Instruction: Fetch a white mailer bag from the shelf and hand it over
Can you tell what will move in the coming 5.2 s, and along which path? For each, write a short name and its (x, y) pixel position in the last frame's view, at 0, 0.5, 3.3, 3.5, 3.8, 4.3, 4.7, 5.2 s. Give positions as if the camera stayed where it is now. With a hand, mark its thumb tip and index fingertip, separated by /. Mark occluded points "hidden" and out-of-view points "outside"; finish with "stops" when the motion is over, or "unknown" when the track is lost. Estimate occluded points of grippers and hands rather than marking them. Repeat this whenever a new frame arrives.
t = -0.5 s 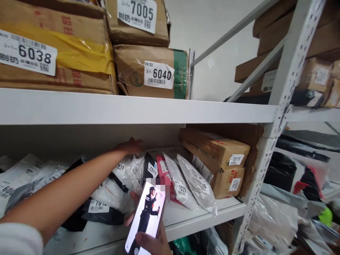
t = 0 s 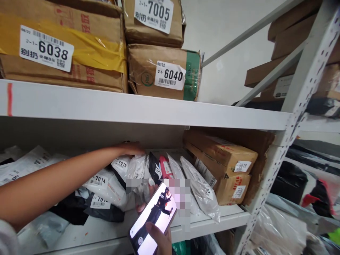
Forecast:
white mailer bag labeled 7021: (138, 172) (139, 185) outside outside hidden hidden hidden hidden
left hand: (144, 154)/(141, 153) (143, 182)/(142, 169) outside outside unknown
right hand: (150, 224)/(153, 194) (149, 222)/(151, 203) unknown

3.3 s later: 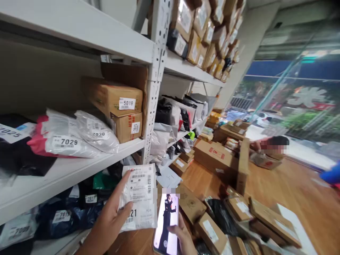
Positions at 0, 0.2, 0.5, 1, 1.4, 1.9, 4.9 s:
white mailer bag labeled 7021: (138, 198) (152, 219) outside hidden hidden hidden hidden
smartphone: (167, 223) outside outside hidden hidden hidden hidden
left hand: (131, 196)/(127, 172) (143, 217)/(143, 185) outside/(156, 235) outside unknown
right hand: (169, 222)/(168, 208) (190, 251)/(186, 240) outside unknown

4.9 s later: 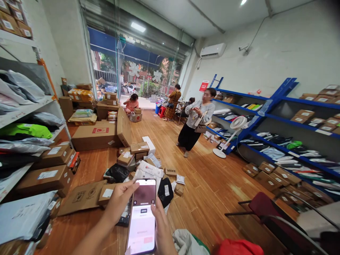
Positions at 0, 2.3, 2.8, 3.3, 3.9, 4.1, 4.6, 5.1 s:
white mailer bag labeled 7021: hidden (210, 133) (208, 118) (208, 118) (208, 118) hidden hidden hidden
smartphone: (142, 217) (212, 139) (214, 140) (221, 140) (225, 137) (225, 136) (222, 137) (219, 137)
right hand: (154, 202)/(149, 189) (214, 132)/(211, 132) (219, 135)/(209, 139) (228, 136)/(221, 138) (228, 134)/(223, 134) (228, 133)/(223, 133) (226, 131)/(220, 133) (224, 133)/(217, 135)

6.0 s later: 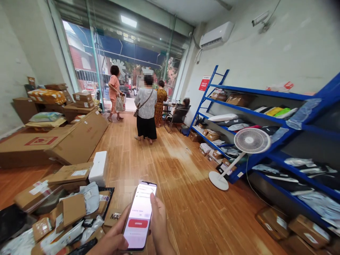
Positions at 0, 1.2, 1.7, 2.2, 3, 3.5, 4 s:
left hand: (124, 245)/(126, 207) (124, 236)/(125, 200) (123, 238)/(124, 200) (123, 250)/(130, 201) (122, 241)/(125, 201) stops
right hand: (153, 193)/(143, 203) (148, 208)/(140, 208) (144, 211)/(137, 207) (154, 196)/(143, 207) (146, 210)/(138, 206) stops

